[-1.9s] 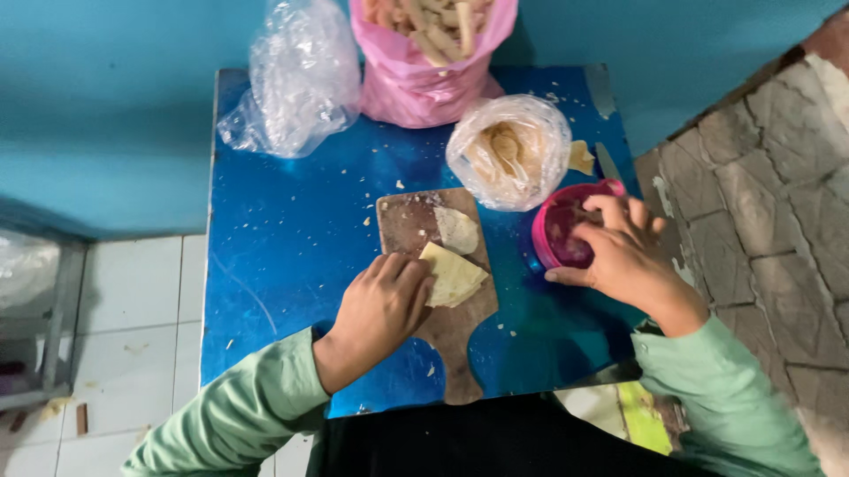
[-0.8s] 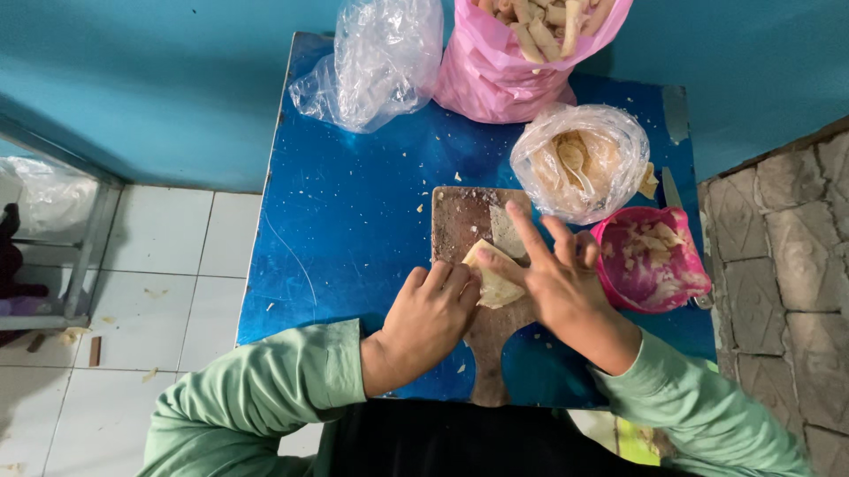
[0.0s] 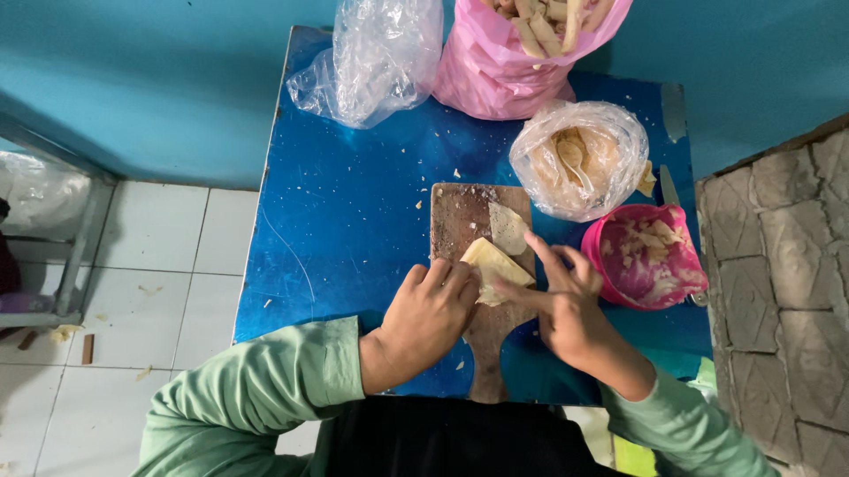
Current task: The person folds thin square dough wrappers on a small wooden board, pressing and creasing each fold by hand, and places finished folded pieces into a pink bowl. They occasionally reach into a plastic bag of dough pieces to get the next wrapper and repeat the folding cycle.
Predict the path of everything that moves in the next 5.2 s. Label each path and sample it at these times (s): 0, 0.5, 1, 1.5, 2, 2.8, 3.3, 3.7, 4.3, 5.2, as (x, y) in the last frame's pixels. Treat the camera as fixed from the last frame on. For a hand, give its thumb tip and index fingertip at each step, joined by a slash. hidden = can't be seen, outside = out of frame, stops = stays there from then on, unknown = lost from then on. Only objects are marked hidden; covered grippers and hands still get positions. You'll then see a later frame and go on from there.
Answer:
white plastic spoon: (577, 163) (577, 163) (577, 163) (577, 165) (592, 151) (540, 267) (525, 271) (522, 271) (606, 189) (584, 169)
left hand: (465, 307)/(467, 277) (467, 307)/(466, 283) (469, 307)/(472, 277) (466, 299)/(475, 267) (473, 278)/(464, 267) (476, 277)/(469, 265) (477, 273)/(476, 255) (466, 274)/(482, 258) (484, 277)/(485, 266) (489, 279)/(484, 268)
right hand: (545, 296)/(493, 279) (544, 304)/(501, 272) (553, 311)/(505, 287) (572, 186)/(585, 172) (607, 147)/(598, 148) (587, 277)/(574, 267) (576, 297)/(566, 281) (577, 298)/(567, 283) (646, 214)/(632, 199) (519, 283)/(519, 274)

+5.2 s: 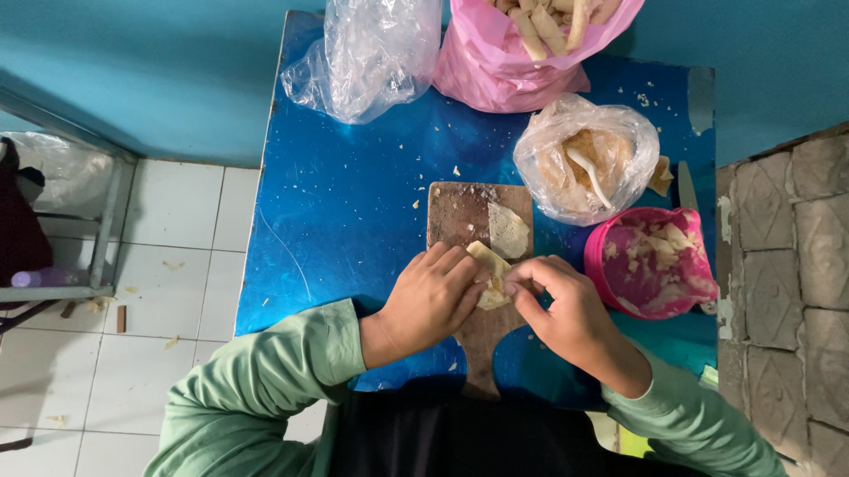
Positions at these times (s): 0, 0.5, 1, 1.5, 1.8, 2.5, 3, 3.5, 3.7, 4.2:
thin pale yellow dough wrapper: (491, 274) (486, 274) (486, 271) (486, 272) (485, 264) (484, 263) (482, 262) (481, 259) (482, 258) (472, 257)
left hand: (482, 287)/(477, 275) (475, 299)/(486, 277) (480, 298)/(476, 281) (479, 284)/(471, 274) (476, 283)/(478, 272) (474, 272)/(473, 268) (476, 275)/(475, 266) (475, 272)/(474, 263) (473, 267)/(472, 258) (473, 269)/(464, 250)
right hand: (514, 290)/(514, 281) (505, 287)/(502, 274) (500, 282)/(501, 277) (493, 277)/(501, 275) (504, 278)/(496, 267) (496, 270)/(495, 261) (497, 266)/(494, 259) (497, 268)/(490, 255) (502, 269)/(491, 253) (500, 277)/(489, 242)

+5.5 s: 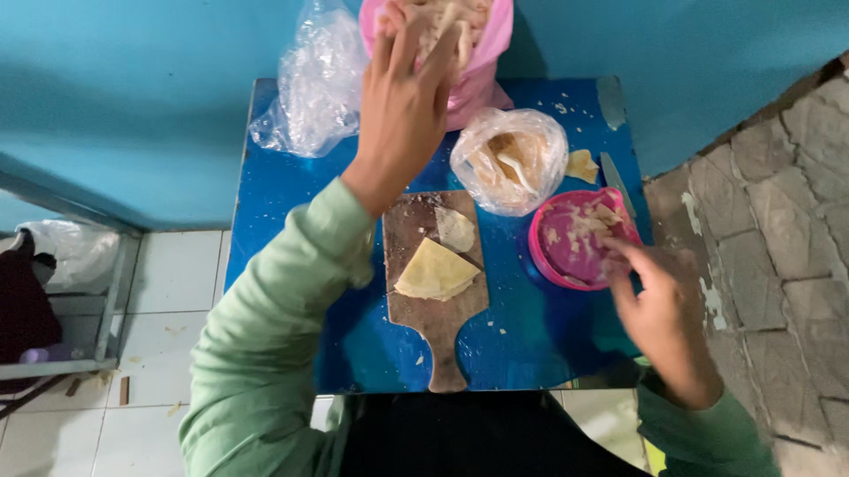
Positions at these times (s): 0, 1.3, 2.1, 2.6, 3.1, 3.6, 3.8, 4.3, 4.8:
pink plastic bowl: (584, 238) (571, 243) (563, 240) (557, 233) stops
thin pale yellow dough wrapper: (435, 270) (448, 271) (443, 270) (442, 270) (440, 270) (450, 272) (454, 273) (449, 271) (445, 271)
left hand: (441, 82)/(454, 31) (428, 290)/(424, 265) (418, 267)/(411, 253) (421, 272)/(404, 254) (424, 270)/(406, 253) (442, 273)/(429, 260) (446, 276)/(431, 264) (430, 269)/(419, 257) (426, 264)/(419, 237)
right hand: (599, 269)/(602, 242) (598, 254)/(576, 241) (592, 264)/(557, 247) (530, 255)/(491, 247) (473, 242)/(439, 230) (491, 238)/(461, 221) (488, 238)/(464, 218) (483, 260)/(454, 244) (463, 260)/(452, 220)

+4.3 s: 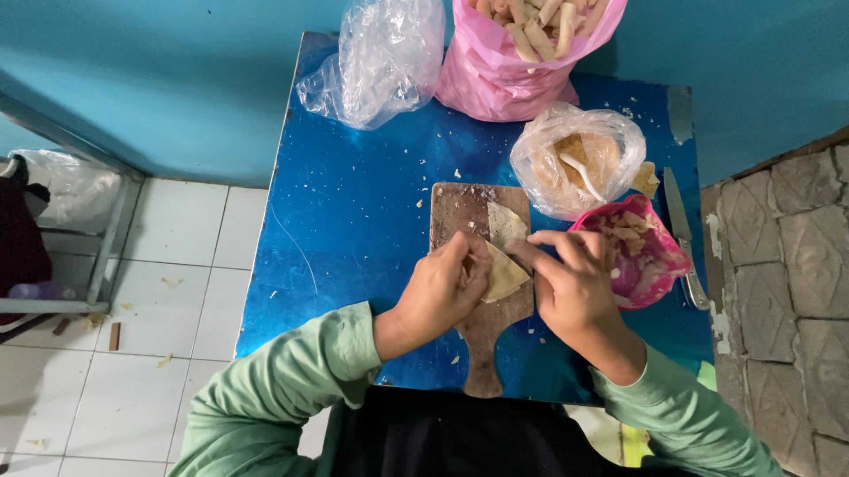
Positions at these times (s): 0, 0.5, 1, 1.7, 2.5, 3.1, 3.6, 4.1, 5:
left hand: (483, 269)/(473, 255) (480, 263)/(477, 234) (480, 275)/(472, 246) (479, 278)/(459, 260) stops
right hand: (540, 266)/(513, 246) (517, 263)/(516, 221) (515, 270)/(507, 225) (539, 269)/(495, 239) (543, 269)/(499, 239) (534, 285)/(486, 261) (543, 289)/(496, 264) (543, 274)/(494, 245) (561, 294)/(513, 277)

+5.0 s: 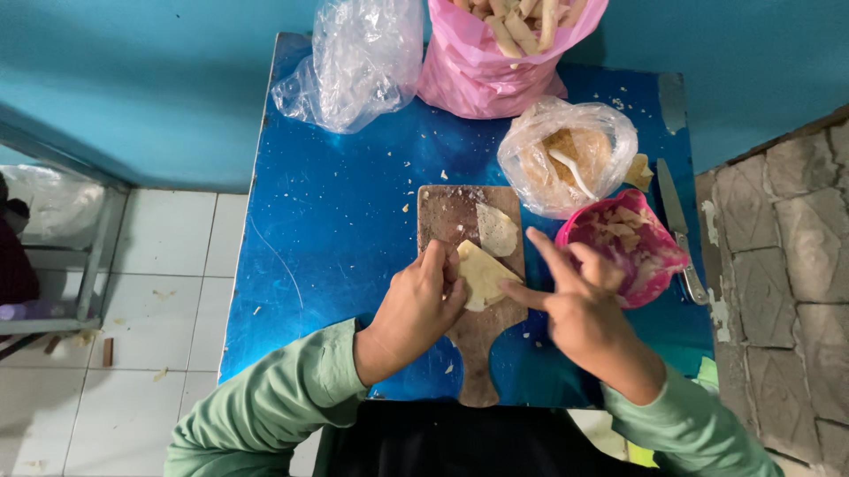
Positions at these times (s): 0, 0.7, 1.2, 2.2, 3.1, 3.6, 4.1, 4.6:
white plastic spoon: (572, 166) (572, 166) (570, 160) (581, 147) (509, 272) (509, 272) (524, 265) (568, 168)
left hand: (462, 281)/(449, 264) (466, 277)/(462, 258) (461, 282)/(471, 250) (466, 274)/(475, 236) (456, 282)/(456, 233) (457, 275)/(456, 233) (459, 280)/(460, 235) (472, 286)/(479, 244)
right hand: (556, 297)/(505, 281) (688, 260)/(704, 235) (579, 185)/(586, 163) (600, 144)/(592, 141) (557, 289)/(541, 275) (558, 289)/(543, 277) (568, 275)/(559, 261) (569, 226)/(558, 197)

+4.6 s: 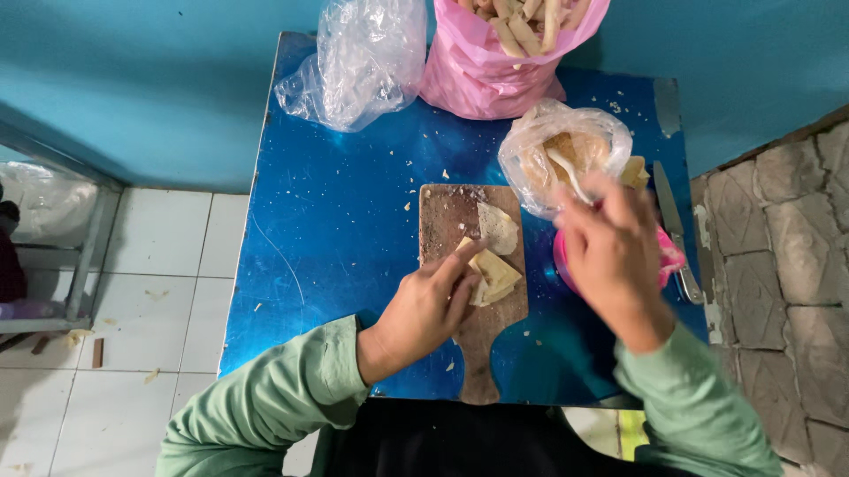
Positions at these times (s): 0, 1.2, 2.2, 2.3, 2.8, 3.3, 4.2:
left hand: (474, 283)/(482, 240) (473, 285)/(471, 273) (476, 275)/(474, 263) (473, 280)/(478, 264) (467, 284)/(474, 264) (464, 281)/(478, 261) (467, 274)/(479, 257)
right hand: (570, 224)/(559, 195) (495, 276)/(493, 265) (491, 277)/(492, 271) (493, 278)/(493, 269) (489, 279)/(485, 272) (492, 277)/(489, 269) (492, 270)/(491, 263)

